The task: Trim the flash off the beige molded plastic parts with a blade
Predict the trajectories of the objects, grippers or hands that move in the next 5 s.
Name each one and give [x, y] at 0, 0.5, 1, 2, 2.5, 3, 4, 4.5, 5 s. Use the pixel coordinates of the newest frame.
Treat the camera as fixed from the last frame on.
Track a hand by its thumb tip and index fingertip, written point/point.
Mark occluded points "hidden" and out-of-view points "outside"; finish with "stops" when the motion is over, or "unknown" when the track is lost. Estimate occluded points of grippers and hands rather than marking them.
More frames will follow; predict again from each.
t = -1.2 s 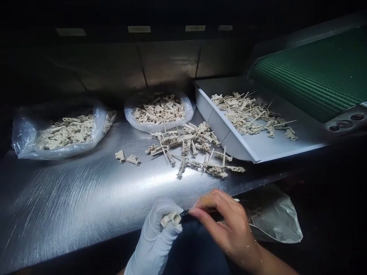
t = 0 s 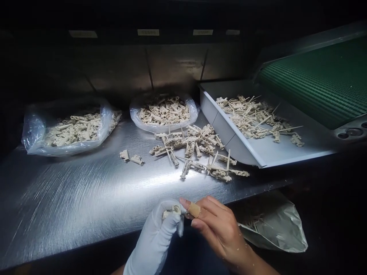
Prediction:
trimming knife with white handle: [195, 215] [199, 212] [201, 214] [206, 213] [200, 211] [212, 220] [198, 214] hidden hidden
left hand: [178, 205]/[181, 227] [178, 208]/[179, 228] [178, 212]/[183, 225] [181, 212]/[181, 229] [179, 210]/[186, 220] unknown
right hand: [194, 219]/[180, 199] [193, 213]/[195, 210] [192, 215]/[195, 214] [191, 213]/[199, 217] [191, 216]/[195, 211] [189, 221]/[182, 208] [192, 215]/[185, 192] [191, 218]/[183, 198] [194, 223]/[184, 200]

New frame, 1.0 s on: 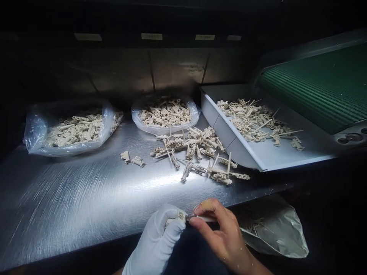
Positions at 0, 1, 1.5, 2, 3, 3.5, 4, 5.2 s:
beige molded plastic part: [176, 219] [177, 220] [177, 217] [177, 216] [177, 216] [177, 218] [179, 219] [183, 223]
trimming knife with white handle: [202, 218] [207, 216] [201, 214] [213, 224] [200, 217] hidden hidden [205, 222]
right hand: [193, 218]/[196, 218] [192, 216]/[200, 220] [192, 219]/[196, 214] [190, 224]/[183, 211] [194, 219]/[186, 195] [192, 221]/[185, 201] [195, 226]/[185, 203] [203, 217]/[192, 213]

